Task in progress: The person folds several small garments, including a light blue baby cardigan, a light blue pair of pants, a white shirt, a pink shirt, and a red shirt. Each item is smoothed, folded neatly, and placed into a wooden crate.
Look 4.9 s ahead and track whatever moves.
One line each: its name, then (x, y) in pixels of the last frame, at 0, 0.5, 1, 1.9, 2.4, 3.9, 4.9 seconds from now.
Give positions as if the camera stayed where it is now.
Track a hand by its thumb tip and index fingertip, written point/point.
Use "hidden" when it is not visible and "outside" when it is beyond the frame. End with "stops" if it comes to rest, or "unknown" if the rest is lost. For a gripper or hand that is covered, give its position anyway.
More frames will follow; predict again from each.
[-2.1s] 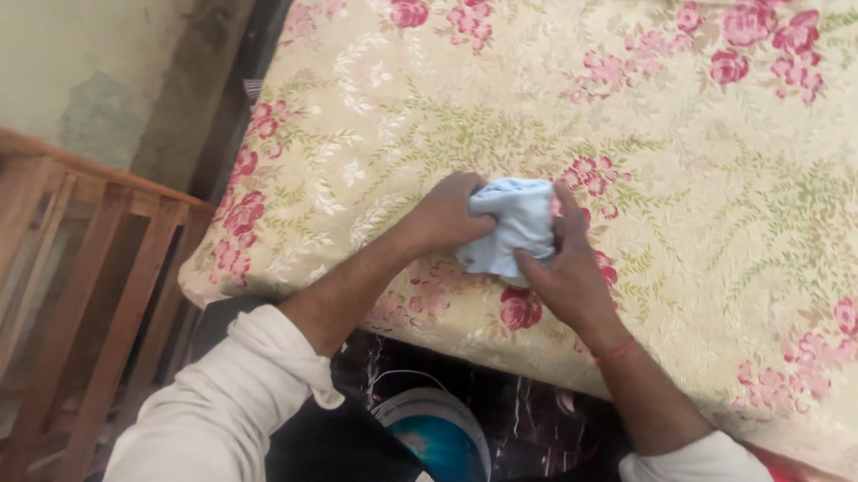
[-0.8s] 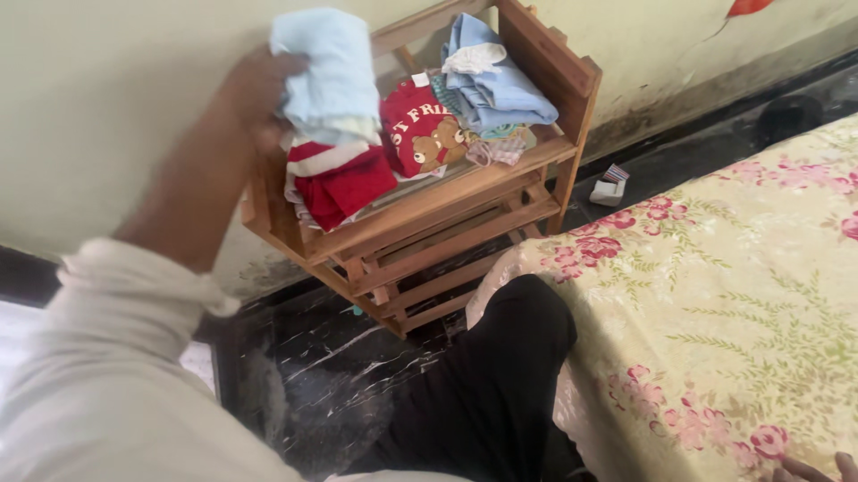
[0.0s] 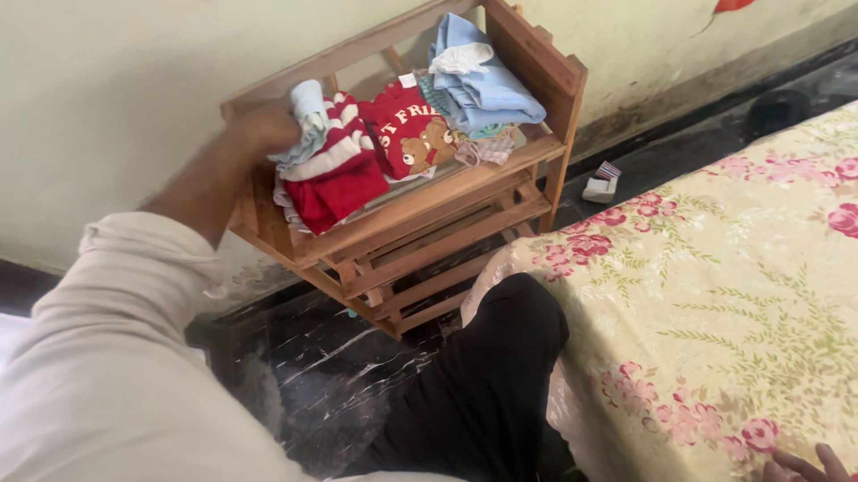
left hand: (297, 125)/(293, 116) (378, 135)/(373, 122) (761, 397)/(793, 380) outside outside outside outside
right hand: (785, 419)/(825, 404) (727, 462)/(759, 431) outside outside outside outside outside

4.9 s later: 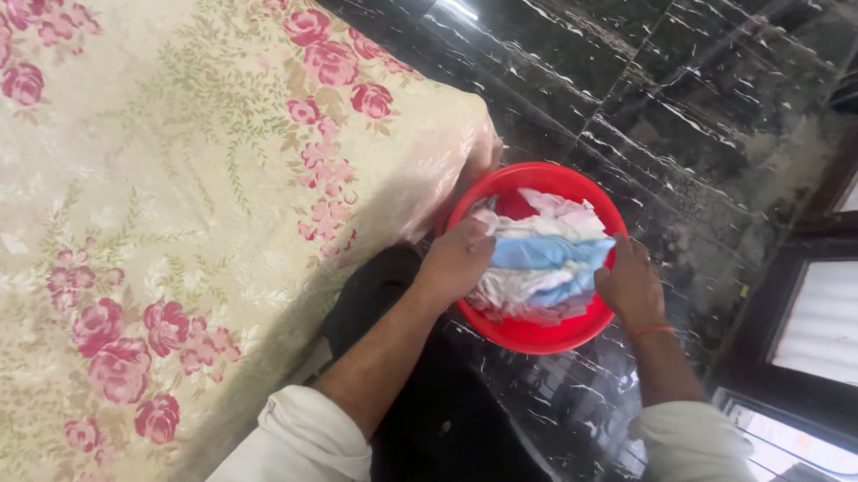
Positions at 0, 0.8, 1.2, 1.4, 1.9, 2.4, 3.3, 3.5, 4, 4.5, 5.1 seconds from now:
light blue baby cardigan: (547, 257) (591, 208) (235, 200) outside outside (35, 465) (74, 433) (69, 439) outside outside outside
light blue baby pants: hidden hidden hidden hidden (8, 427) (115, 244) (455, 250) hidden hidden hidden hidden
left hand: (491, 240)/(485, 225) (470, 210)/(472, 193) (186, 389)/(190, 342) outside outside outside outside outside outside outside outside
right hand: (600, 267)/(618, 231) (636, 212)/(652, 204) (334, 203)/(366, 189) (82, 463)/(14, 456) outside/(31, 473) (132, 191)/(97, 197) (382, 180)/(376, 172) (412, 211)/(414, 200) (57, 409)/(50, 398) (104, 416)/(88, 402) (105, 382)/(122, 375)

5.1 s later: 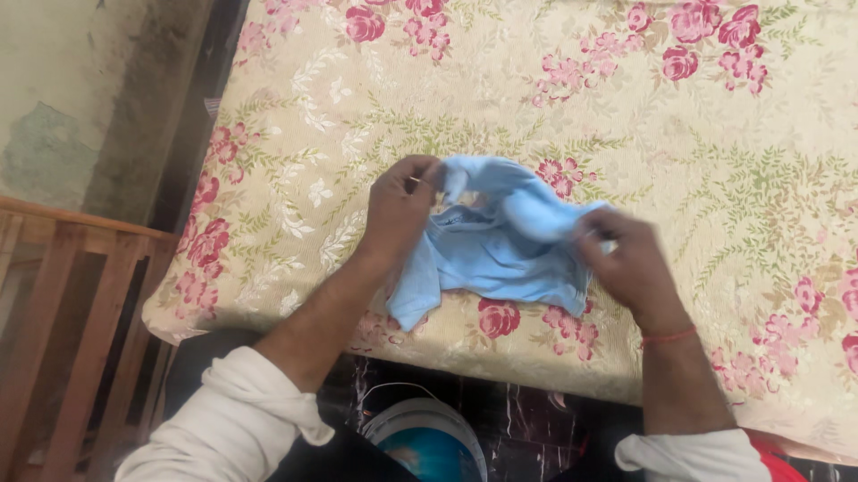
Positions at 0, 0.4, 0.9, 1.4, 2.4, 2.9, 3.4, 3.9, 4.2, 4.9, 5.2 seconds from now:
light blue baby cardigan: (499, 238) (510, 242) (549, 238) (608, 208) (511, 239) (516, 242) (526, 239) (536, 232) stops
left hand: (443, 173)/(447, 175) (517, 252)/(521, 236) (482, 255)/(453, 232) (456, 186)/(445, 171) (459, 226)/(424, 224) (474, 209)/(462, 216) (481, 231)/(455, 235) (503, 275)/(477, 269) (536, 305)/(519, 287) (508, 276)/(485, 282) (502, 265)/(488, 256)
right hand: (578, 231)/(578, 237) (528, 258)/(531, 224) (643, 207)/(670, 182) (755, 195)/(791, 171) (554, 242)/(575, 237) (573, 214)/(580, 218) (582, 214)/(587, 218) (558, 273)/(580, 271) (575, 251)/(582, 260) (586, 266)/(610, 275) (587, 250)/(609, 254)

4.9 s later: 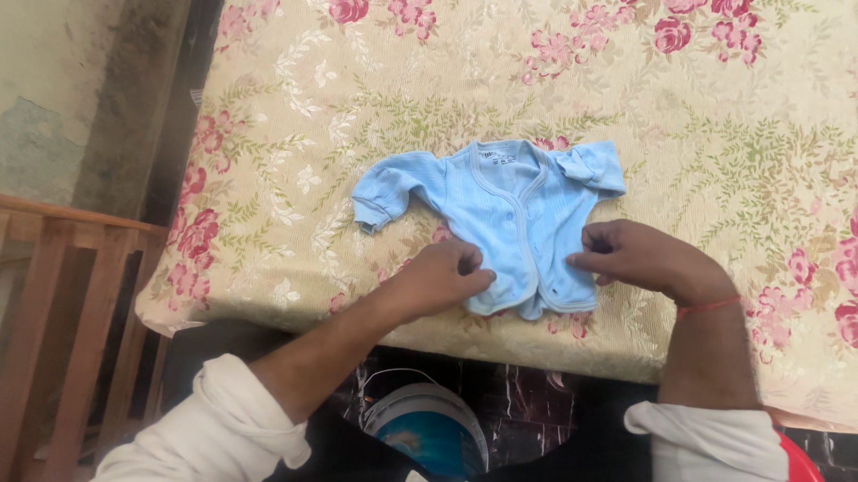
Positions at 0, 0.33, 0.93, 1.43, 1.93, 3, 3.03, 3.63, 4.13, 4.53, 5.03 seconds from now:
left hand: (490, 277)/(467, 283) (483, 266)/(468, 257) (479, 275)/(466, 275) (505, 277)/(498, 260) (504, 277)/(494, 272) (507, 267)/(501, 280) stops
right hand: (569, 264)/(593, 272) (569, 248)/(591, 252) (589, 236)/(617, 252) (531, 280)/(558, 263) (543, 250)/(554, 250) (520, 266)/(523, 271) (519, 266)/(523, 274) (520, 271)/(518, 278) (540, 264)/(533, 266) (571, 237)/(562, 226) (527, 249)/(535, 236)

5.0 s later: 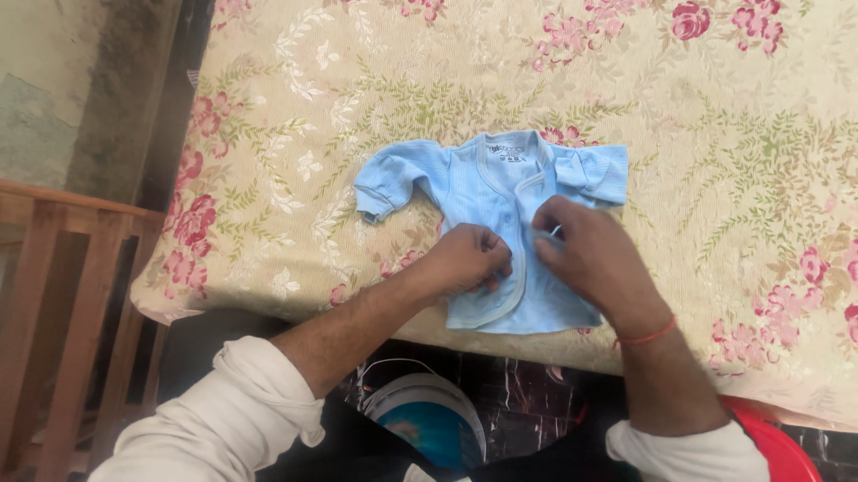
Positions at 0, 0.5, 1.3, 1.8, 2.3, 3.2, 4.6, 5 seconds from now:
left hand: (508, 255)/(506, 267) (509, 252)/(506, 270) (511, 252)/(508, 271) (509, 252)/(509, 266) (506, 251)/(505, 264) (504, 253)/(502, 275) (508, 243)/(502, 269) (489, 212)/(483, 219)
right hand: (534, 239)/(542, 226) (527, 258)/(529, 239) (529, 258)/(523, 241) (519, 257)/(520, 245) (517, 257)/(523, 248) (515, 260)/(521, 253) (516, 253)/(521, 249) (543, 220)/(554, 217)

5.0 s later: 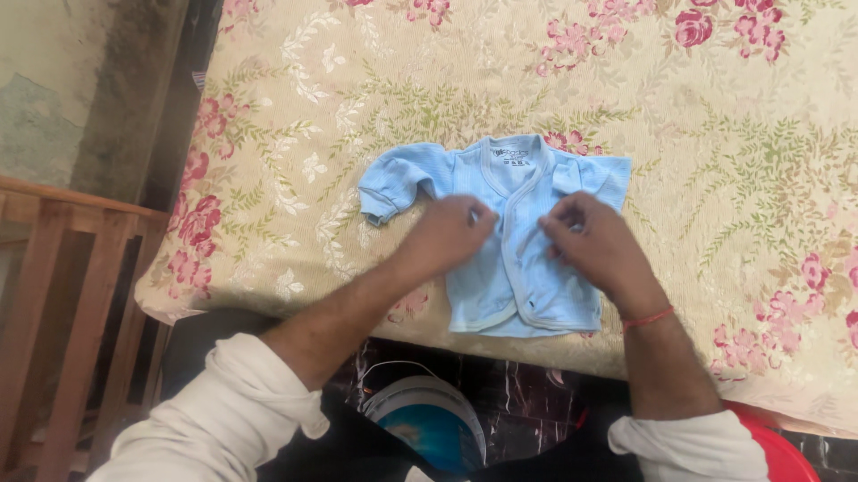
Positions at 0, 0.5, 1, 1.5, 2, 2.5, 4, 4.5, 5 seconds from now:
light blue baby cardigan: (517, 232) (516, 229) (513, 227) (515, 231) (517, 234) (526, 226) (516, 204) stops
left hand: (491, 216)/(485, 223) (443, 176)/(435, 161) (433, 178)/(438, 137) (451, 179)/(431, 146) (455, 185)/(445, 185) (448, 157)/(456, 159) (450, 187)/(431, 178) (455, 198)/(442, 175) (399, 161)/(367, 150)
right hand: (545, 224)/(555, 221) (588, 193)/(614, 155) (587, 186)/(615, 145) (653, 179)/(693, 139) (568, 192)/(591, 155) (641, 195)/(633, 192) (600, 207)/(607, 210) (610, 237)/(621, 220) (663, 232)/(685, 198)

